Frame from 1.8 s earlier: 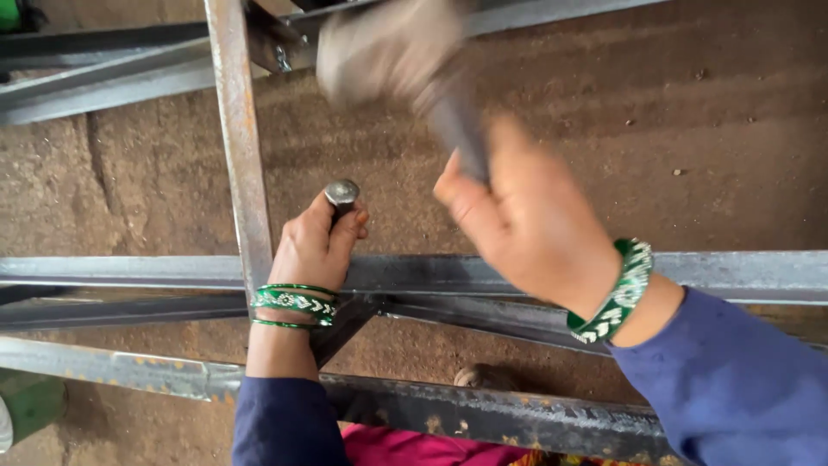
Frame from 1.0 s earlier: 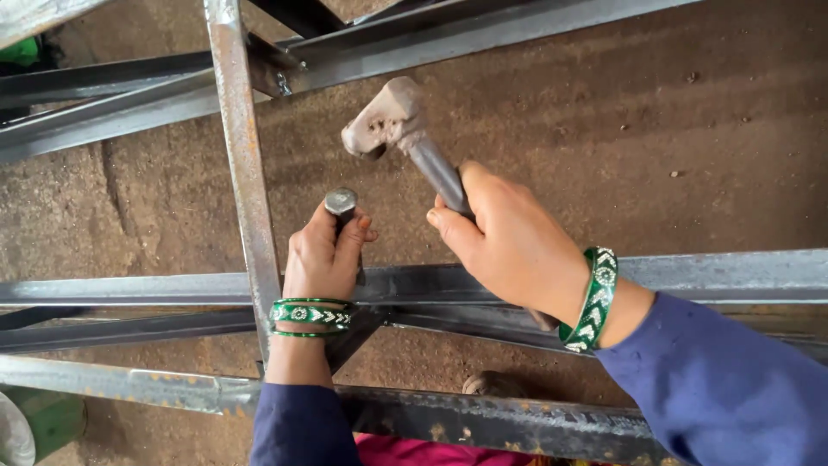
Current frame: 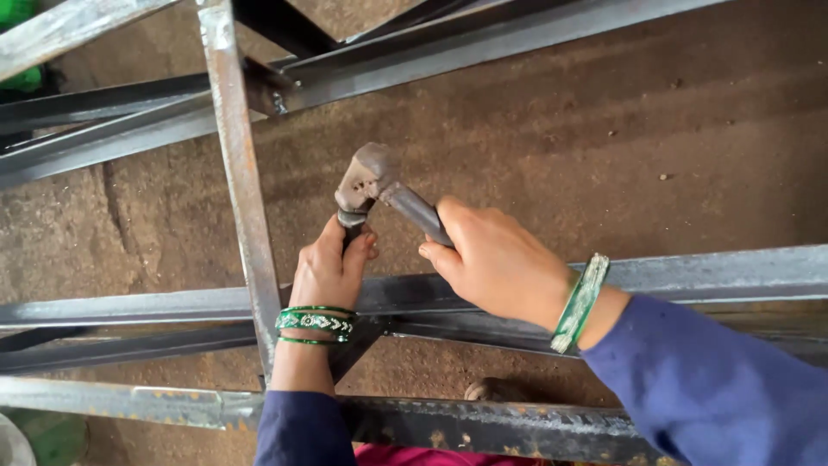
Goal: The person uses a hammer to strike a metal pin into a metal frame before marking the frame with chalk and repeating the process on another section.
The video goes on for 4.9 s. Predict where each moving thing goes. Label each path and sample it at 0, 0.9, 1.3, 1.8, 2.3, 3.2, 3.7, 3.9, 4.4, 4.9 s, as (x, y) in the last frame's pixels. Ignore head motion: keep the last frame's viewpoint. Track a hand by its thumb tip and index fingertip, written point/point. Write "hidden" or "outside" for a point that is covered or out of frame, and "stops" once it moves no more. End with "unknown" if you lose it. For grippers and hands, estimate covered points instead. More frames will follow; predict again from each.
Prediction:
metal hammer: (404, 201) (459, 104) (444, 118) (444, 126) (412, 201) (442, 141) (410, 191) (402, 200) (428, 153) (417, 151)
steel chisel (metal pin): (352, 232) (344, 240) (352, 237) (360, 234) (317, 240) (351, 238) (327, 255) (320, 266) (312, 260) (319, 248)
left hand: (368, 233)/(365, 228) (362, 240)/(358, 238) (364, 238)/(362, 231) (373, 242)/(370, 233) (341, 232)/(339, 233) (363, 240)/(360, 235) (352, 258)/(340, 245) (345, 268)/(327, 263) (335, 260)/(329, 252) (337, 250)/(330, 246)
right hand: (424, 245)/(452, 238) (459, 180)/(474, 181) (446, 199)/(459, 198) (443, 197)/(461, 197) (445, 248)/(466, 233) (441, 210)/(457, 205) (426, 244)/(455, 237) (422, 250)/(452, 240) (428, 215)/(445, 214) (413, 219)/(429, 208)

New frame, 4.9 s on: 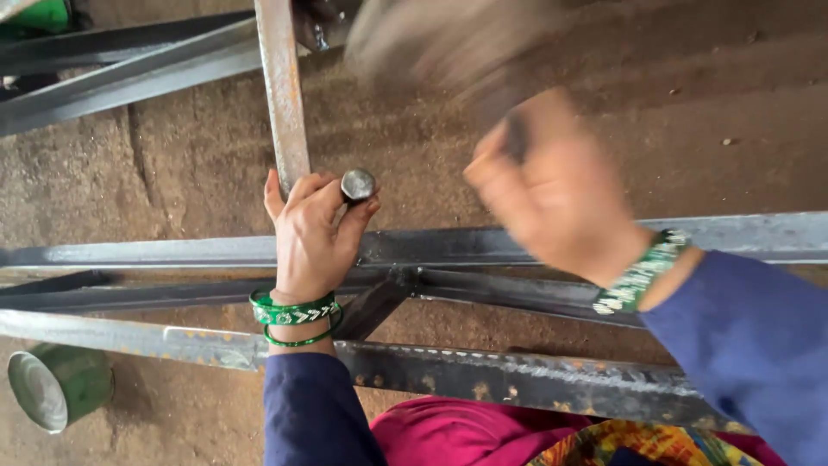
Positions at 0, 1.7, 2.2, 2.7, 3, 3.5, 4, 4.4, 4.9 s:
metal hammer: (489, 84) hidden (813, 183) outside outside hidden hidden hidden hidden
steel chisel (metal pin): (354, 199) hidden hidden hidden (446, 269) (780, 465) outside hidden hidden
right hand: (477, 163)/(493, 154) (450, 271)/(471, 255) (813, 327)/outside outside outside unknown

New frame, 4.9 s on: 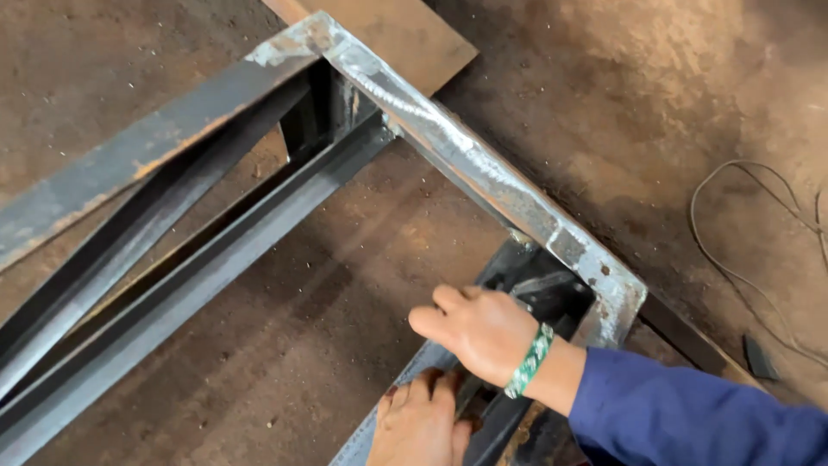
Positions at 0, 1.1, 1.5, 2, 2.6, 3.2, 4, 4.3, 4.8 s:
steel chisel (metal pin): hidden (462, 232) (471, 217) (450, 240) (471, 220) (457, 251) (465, 233) (465, 228) (492, 196)
left hand: (472, 432)/(453, 367) (477, 390)/(473, 380) (475, 385)/(471, 372) (472, 387)/(467, 378) (475, 384)/(470, 369) (476, 381)/(468, 367) (465, 374)/(449, 340) (462, 376)/(443, 335) (468, 377)/(455, 347)
right hand: (452, 311)/(440, 306) (450, 235)/(435, 220) (457, 236)/(441, 221) (454, 233)/(437, 226) (462, 224)/(443, 217) (461, 255)/(427, 243) (452, 247)/(441, 235) (457, 234)/(445, 224) (484, 177)/(468, 164)

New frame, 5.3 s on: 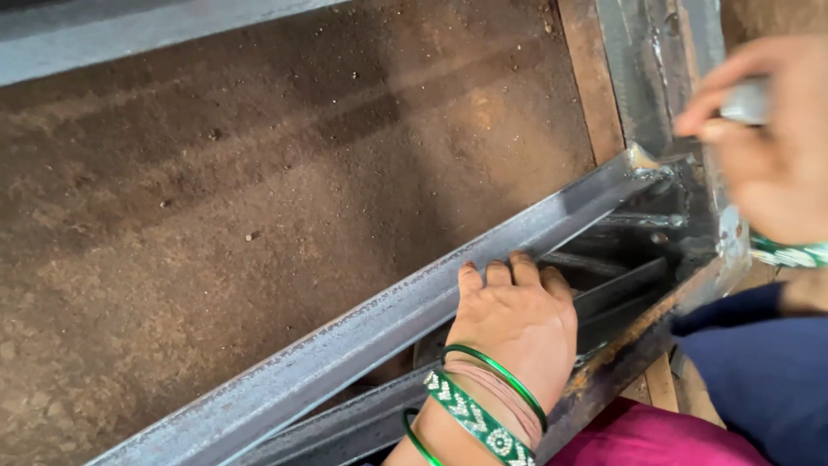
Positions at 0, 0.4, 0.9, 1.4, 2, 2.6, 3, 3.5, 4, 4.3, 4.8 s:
steel chisel (metal pin): (735, 111) (543, 230) hidden hidden (563, 292) (558, 291) (551, 290) (567, 293) stops
left hand: (547, 308)/(534, 277) (558, 336)/(543, 299) (550, 383)/(548, 299) (553, 384)/(547, 300) (552, 388)/(548, 305) (554, 386)/(550, 304) (565, 385)/(552, 308) (559, 392)/(555, 307) (554, 391)/(550, 307) stops
right hand: (697, 120)/(699, 90) (547, 221)/(525, 201) (526, 237)/(537, 211) (539, 213)/(547, 204) (545, 207)/(546, 206) (549, 206)/(548, 205) (555, 234)/(544, 232) (561, 215)/(552, 208) (557, 203)/(558, 200) (556, 198)/(552, 192) (553, 206)/(550, 197)

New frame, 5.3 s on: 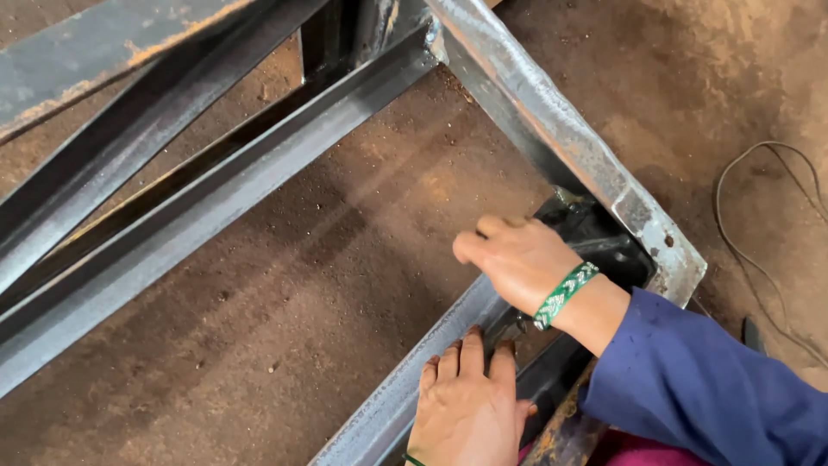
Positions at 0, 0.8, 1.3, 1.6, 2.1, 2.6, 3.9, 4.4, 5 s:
steel chisel (metal pin): (506, 320) (563, 179) (565, 137) (559, 147) (543, 133) (580, 143) (467, 190) (485, 178) (458, 174)
left hand: (527, 414)/(501, 336) (530, 395)/(501, 330) (507, 363)/(492, 324) (507, 360)/(492, 323) (508, 352)/(494, 322) (508, 348)/(492, 315) (517, 344)/(503, 316) (522, 346)/(503, 308) (519, 349)/(504, 320)
right hand: (488, 258)/(469, 255) (548, 191)/(543, 174) (540, 149)/(546, 122) (534, 161)/(535, 131) (521, 142)/(530, 129) (545, 142)/(563, 137) (469, 215)/(449, 193) (489, 204)/(471, 185) (456, 187)/(438, 163)

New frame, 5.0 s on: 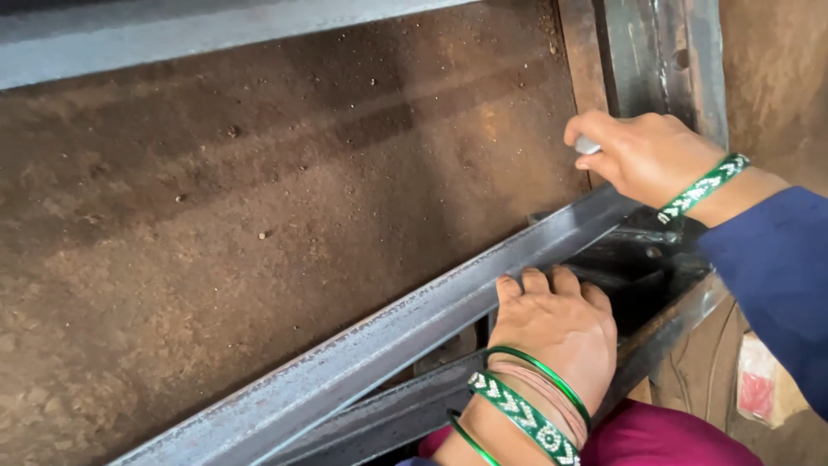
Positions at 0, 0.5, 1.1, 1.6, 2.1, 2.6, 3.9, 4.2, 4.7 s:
steel chisel (metal pin): (590, 149) (600, 133) (610, 167) (612, 154) (621, 148) (594, 164) (621, 165) (632, 146) (635, 137)
right hand: (581, 160)/(576, 131) (590, 148)/(585, 121) (602, 169)/(590, 152) (603, 163)/(587, 144) (609, 161)/(591, 145) (586, 176)/(573, 161) (617, 172)/(600, 160) (615, 156)/(603, 138) (608, 149)/(600, 132)

